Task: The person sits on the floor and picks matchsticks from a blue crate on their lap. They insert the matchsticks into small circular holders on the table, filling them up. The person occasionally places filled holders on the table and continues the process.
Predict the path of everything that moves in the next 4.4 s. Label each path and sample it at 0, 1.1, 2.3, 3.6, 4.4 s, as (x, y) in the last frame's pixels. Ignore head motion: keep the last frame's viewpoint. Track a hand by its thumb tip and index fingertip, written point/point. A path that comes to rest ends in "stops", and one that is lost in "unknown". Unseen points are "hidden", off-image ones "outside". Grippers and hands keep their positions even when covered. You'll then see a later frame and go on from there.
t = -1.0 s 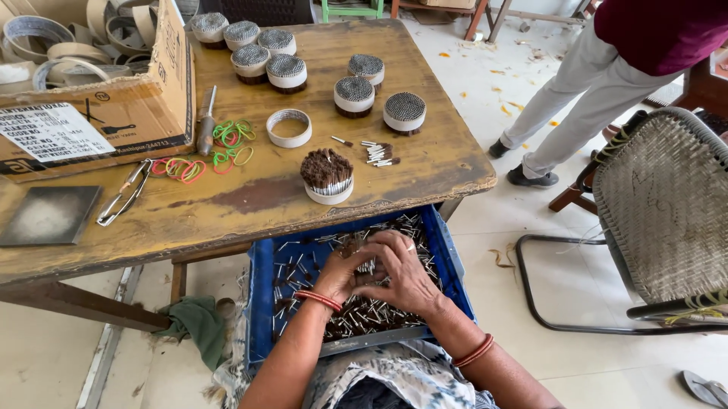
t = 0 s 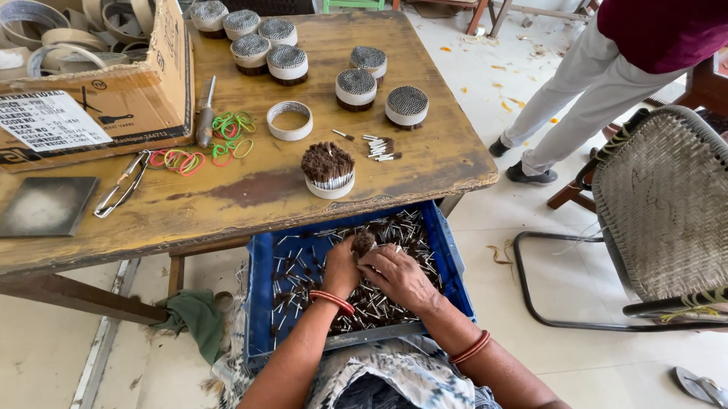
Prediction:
left hand: (368, 253)/(367, 241) (371, 263)/(374, 252) (357, 246)/(360, 241) (369, 245)/(369, 235) (386, 272)/(385, 250)
right hand: (365, 271)/(364, 259) (374, 293)/(362, 251) (382, 268)/(388, 251) (381, 261)/(385, 252) (370, 289)/(359, 236)

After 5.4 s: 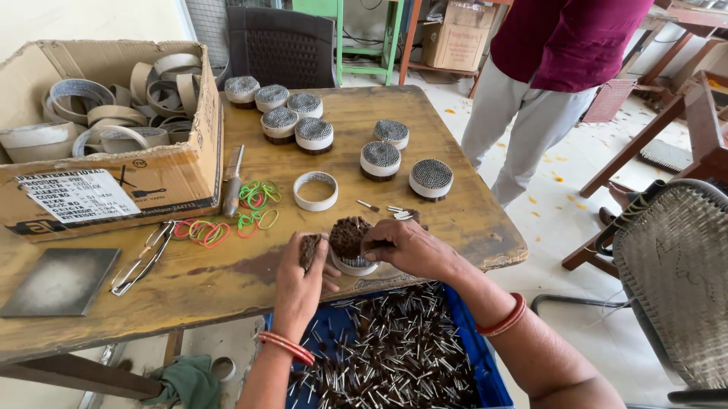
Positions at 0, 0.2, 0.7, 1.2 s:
bunch of brown-bristled metal sticks: (309, 250) (323, 237) (301, 238) (328, 256)
left hand: (325, 242)/(325, 241) (337, 230)/(333, 235) (317, 228)/(321, 230) (355, 262)/(328, 212)
right hand: (367, 258)/(364, 247) (358, 249)/(354, 239) (366, 252)/(358, 241) (342, 268)/(330, 226)

